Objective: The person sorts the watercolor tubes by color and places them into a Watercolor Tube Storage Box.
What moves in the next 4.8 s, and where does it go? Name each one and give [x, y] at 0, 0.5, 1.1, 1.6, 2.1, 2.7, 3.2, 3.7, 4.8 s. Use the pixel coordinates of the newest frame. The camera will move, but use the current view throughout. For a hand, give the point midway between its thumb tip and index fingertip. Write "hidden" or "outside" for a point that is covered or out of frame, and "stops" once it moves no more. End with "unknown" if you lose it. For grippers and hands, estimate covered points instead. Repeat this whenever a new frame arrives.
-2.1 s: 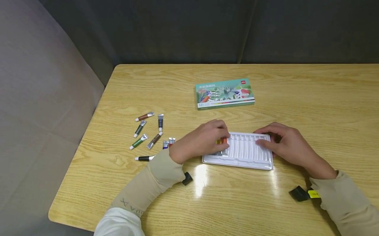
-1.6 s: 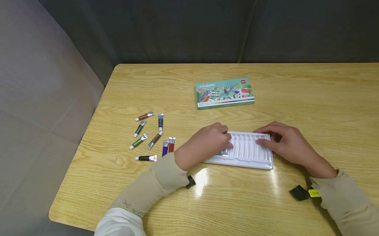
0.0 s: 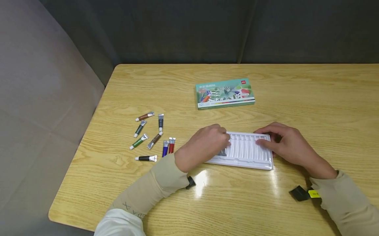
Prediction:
crimson paint tube: [171, 147] [171, 147] [171, 147] [169, 153] [178, 150] [189, 150] [192, 145] [196, 140] [234, 135]
left hand: [232, 142] [231, 143] [202, 139] [180, 147] [186, 148] [196, 149] [199, 145] [204, 139] [241, 134]

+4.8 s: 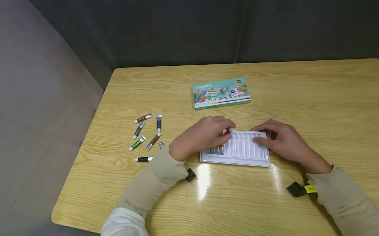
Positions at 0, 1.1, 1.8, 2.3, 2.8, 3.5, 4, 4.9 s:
crimson paint tube: [226, 134] [226, 146] [226, 149] [226, 150] [226, 150] [226, 150] [225, 148] [225, 144]
left hand: [237, 132] [235, 139] [235, 142] [230, 144] [232, 146] [231, 144] [234, 145] [202, 141]

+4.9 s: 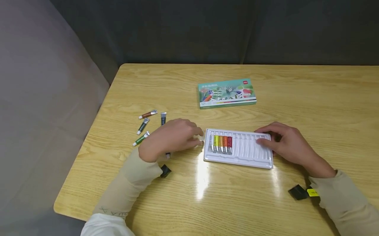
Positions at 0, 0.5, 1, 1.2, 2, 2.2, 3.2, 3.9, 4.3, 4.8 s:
bright blue paint tube: [168, 154] [168, 154] [176, 150] [179, 149] [186, 141] [188, 141] [227, 127] [241, 131] [239, 137] [237, 142]
left hand: [206, 140] [177, 140] [179, 148] [183, 149] [194, 142] [199, 141] [236, 128] [248, 130] [248, 136] [245, 138]

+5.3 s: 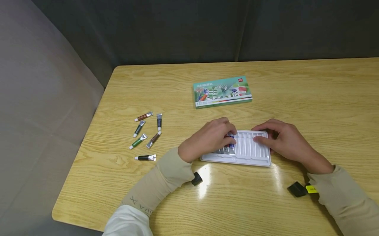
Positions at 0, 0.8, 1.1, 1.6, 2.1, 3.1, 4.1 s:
left hand: [241, 138] [239, 138] [238, 139] [239, 140] [238, 139] [238, 140] [206, 116]

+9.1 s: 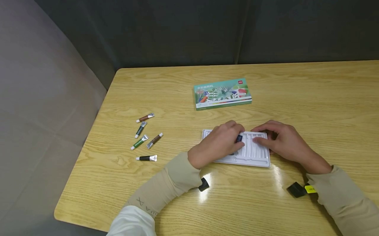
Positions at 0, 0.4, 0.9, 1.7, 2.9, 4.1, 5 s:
left hand: [247, 138] [245, 138] [243, 142] [242, 141] [241, 141] [232, 134] [177, 122]

